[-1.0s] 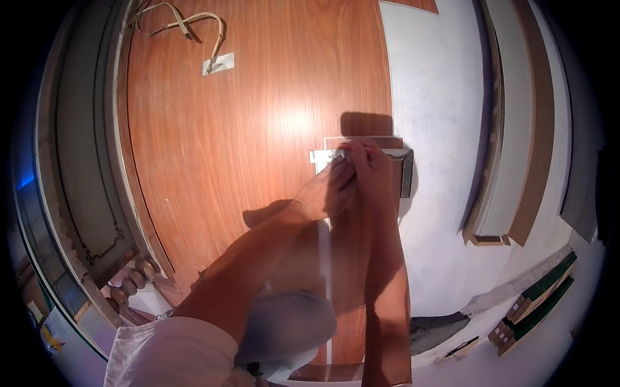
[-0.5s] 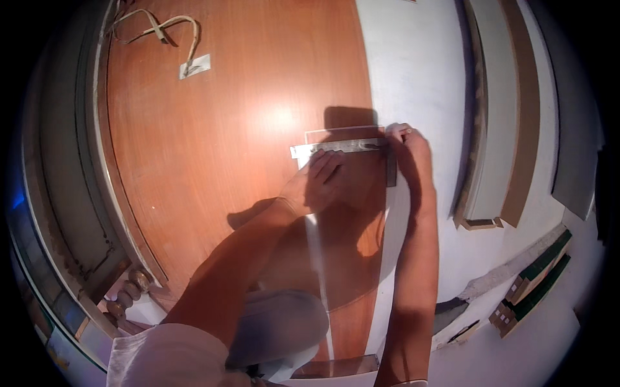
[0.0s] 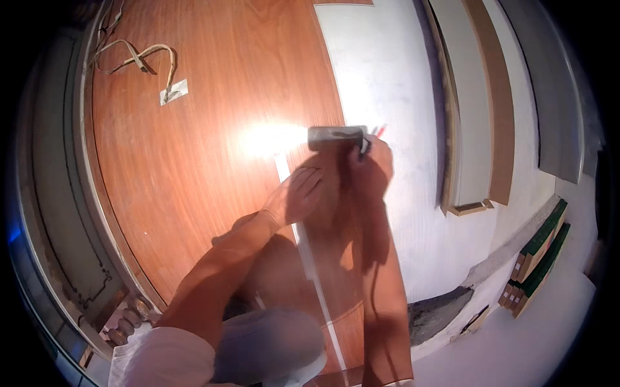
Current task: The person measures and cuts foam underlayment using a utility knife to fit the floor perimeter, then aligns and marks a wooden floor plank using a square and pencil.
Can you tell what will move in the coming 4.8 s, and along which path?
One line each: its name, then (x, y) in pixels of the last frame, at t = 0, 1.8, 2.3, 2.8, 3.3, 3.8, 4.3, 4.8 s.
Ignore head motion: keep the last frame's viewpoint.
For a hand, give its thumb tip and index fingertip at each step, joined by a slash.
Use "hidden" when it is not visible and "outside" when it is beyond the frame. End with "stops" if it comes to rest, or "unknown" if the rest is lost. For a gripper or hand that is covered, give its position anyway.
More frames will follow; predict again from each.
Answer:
metal try square: (344, 136) (179, 171) stops
long wooden floor plank: (277, 271) (277, 271) (312, 327) (312, 337) (308, 349) (347, 303) (344, 303) (349, 300)
short wooden plank offcut: hidden (285, 377) (285, 377) (285, 377) (282, 359) (298, 356) (260, 383) hidden
left hand: (316, 196)/(322, 178) (302, 300)/(330, 300) (308, 292)/(336, 291) (317, 307)/(329, 298) (326, 318)/(320, 306) (365, 274)/(355, 257) (372, 274)/(374, 258) (360, 275)/(374, 255)

